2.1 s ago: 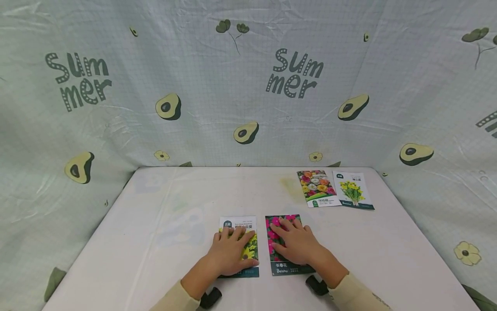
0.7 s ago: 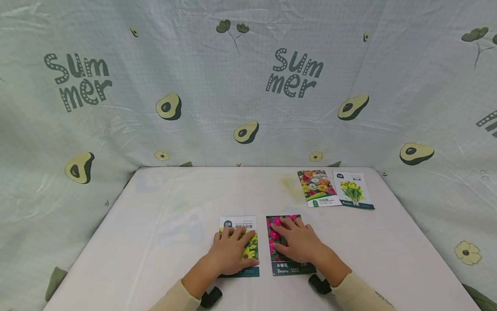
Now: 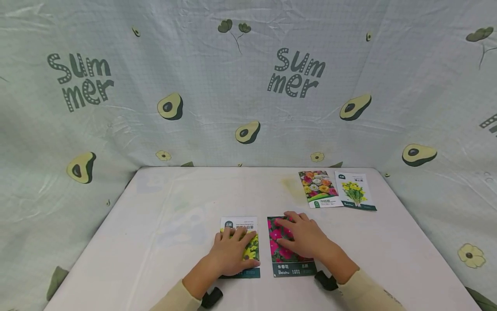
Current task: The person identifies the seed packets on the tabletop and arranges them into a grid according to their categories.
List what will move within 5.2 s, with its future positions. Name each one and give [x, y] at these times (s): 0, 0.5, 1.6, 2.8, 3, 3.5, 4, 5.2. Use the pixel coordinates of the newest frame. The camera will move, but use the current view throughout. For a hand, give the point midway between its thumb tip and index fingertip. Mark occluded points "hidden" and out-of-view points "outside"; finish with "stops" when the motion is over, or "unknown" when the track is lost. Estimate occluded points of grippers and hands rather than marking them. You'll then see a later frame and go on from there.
multicolored flower seed packet: [320, 188] [320, 188] [319, 189] [313, 191] [310, 191] [307, 191] [302, 192] [287, 192]
right hand: [273, 231] [294, 199] [305, 188] [298, 189] [296, 189] [292, 189] [288, 189] [274, 190]

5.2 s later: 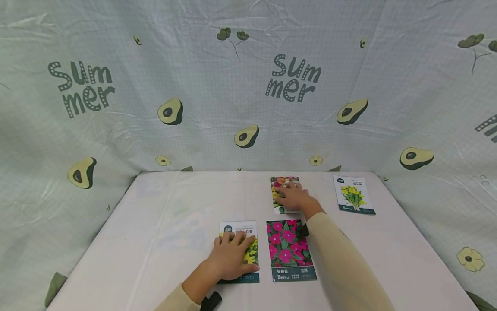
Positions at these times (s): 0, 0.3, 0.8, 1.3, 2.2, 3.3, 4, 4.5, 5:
multicolored flower seed packet: [287, 194] [283, 194] [277, 194] [274, 195] [266, 195] [260, 195] [254, 196] [252, 195] [250, 194]
right hand: [273, 193] [269, 193] [263, 193] [259, 193] [251, 193] [245, 193] [240, 194] [237, 195] [235, 195]

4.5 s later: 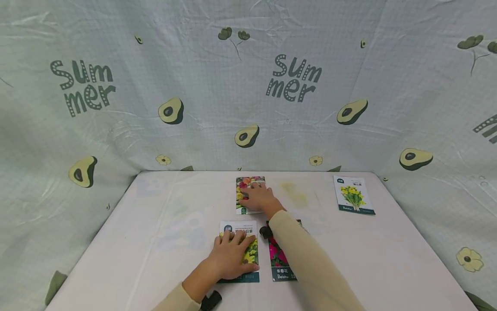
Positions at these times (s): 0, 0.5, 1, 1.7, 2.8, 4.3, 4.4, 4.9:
multicolored flower seed packet: [252, 194] [249, 193] [246, 194] [242, 194] hidden [240, 193] stops
right hand: [237, 195] [235, 194] [232, 194] [227, 194] unknown

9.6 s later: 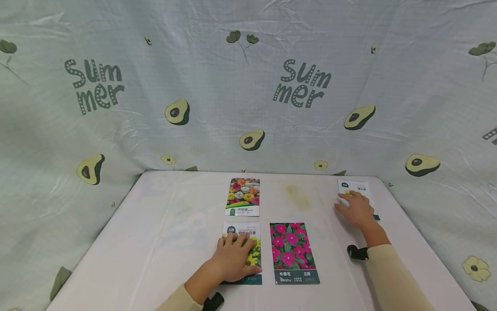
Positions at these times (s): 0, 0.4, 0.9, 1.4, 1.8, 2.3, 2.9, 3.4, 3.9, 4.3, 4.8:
white seed packet with bunch of greens: [357, 199] [357, 199] [358, 199] [358, 198] [358, 198] [359, 198] [357, 198] [354, 199] [350, 199] [347, 199] [343, 199]

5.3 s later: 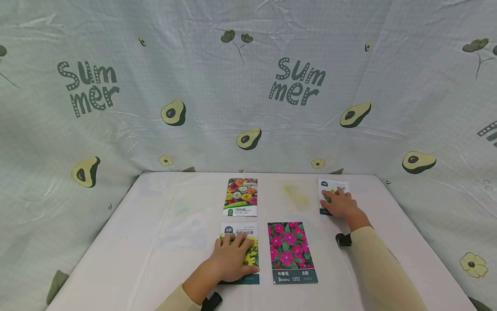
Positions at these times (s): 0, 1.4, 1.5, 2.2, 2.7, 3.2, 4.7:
white seed packet with bunch of greens: [335, 197] [313, 196] [312, 196] [303, 196] [297, 196] [293, 196] [284, 197]
right hand: [319, 197] [298, 196] [296, 196] [287, 196] [282, 196] [278, 196] [269, 196]

